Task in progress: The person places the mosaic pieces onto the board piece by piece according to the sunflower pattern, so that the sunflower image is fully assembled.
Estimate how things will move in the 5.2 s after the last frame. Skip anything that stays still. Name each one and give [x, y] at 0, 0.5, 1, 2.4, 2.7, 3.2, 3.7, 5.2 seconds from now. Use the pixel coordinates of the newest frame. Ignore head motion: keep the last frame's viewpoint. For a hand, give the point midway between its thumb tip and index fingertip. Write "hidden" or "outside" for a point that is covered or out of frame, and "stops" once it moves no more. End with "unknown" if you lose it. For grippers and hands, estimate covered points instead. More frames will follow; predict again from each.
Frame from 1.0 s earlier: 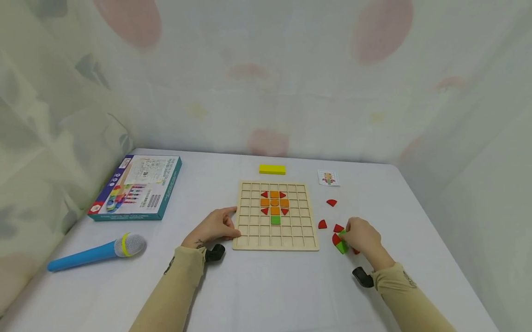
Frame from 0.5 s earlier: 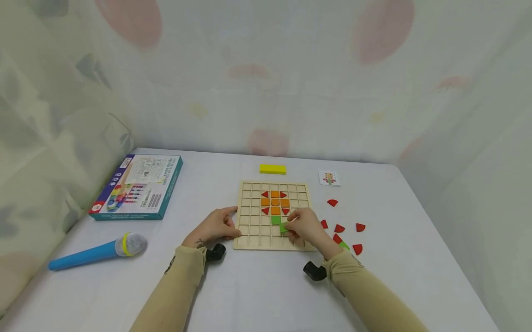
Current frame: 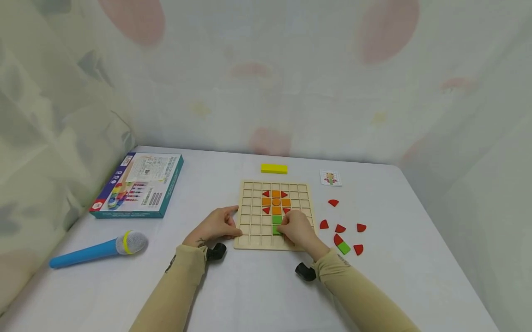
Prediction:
green square tile: [344, 248] [344, 248] hidden [277, 239] stops
red quarter-circle tile: [333, 202] [333, 202] [333, 202] [333, 202] [333, 202] [332, 201] [307, 204] [288, 220]
right hand: [274, 231] [277, 237] [309, 233] [273, 240] [282, 229] [327, 203] [303, 208] [316, 222]

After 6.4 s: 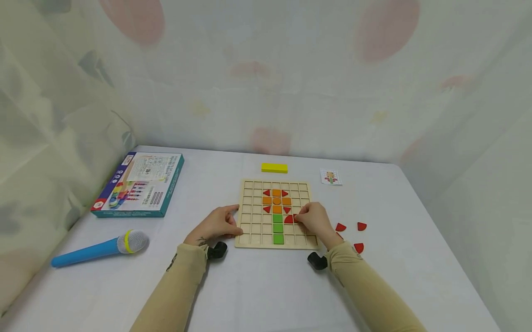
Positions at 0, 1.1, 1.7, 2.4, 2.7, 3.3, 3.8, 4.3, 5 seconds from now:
red quarter-circle tile: [340, 227] [339, 226] [304, 222] [287, 228] stops
red quarter-circle tile: [362, 226] [362, 226] [362, 226] [362, 226] [362, 226] [362, 226] [361, 225] [360, 225] [305, 201]
right hand: [291, 219] [333, 231] [301, 223] [284, 228] [284, 229] [292, 220] [355, 226] [356, 230] [299, 206]

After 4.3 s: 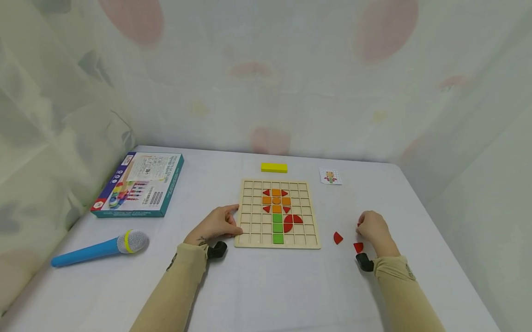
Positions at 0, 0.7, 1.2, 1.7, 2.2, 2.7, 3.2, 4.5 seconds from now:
red quarter-circle tile: [359, 224] [305, 201] [267, 209] [265, 218] stops
red quarter-circle tile: [338, 238] [338, 238] [338, 238] [338, 238] [338, 238] [338, 238] [334, 234] [256, 218]
right hand: [356, 230] [298, 206] [263, 211] [261, 219] [266, 219] [318, 226] [329, 235] [252, 217]

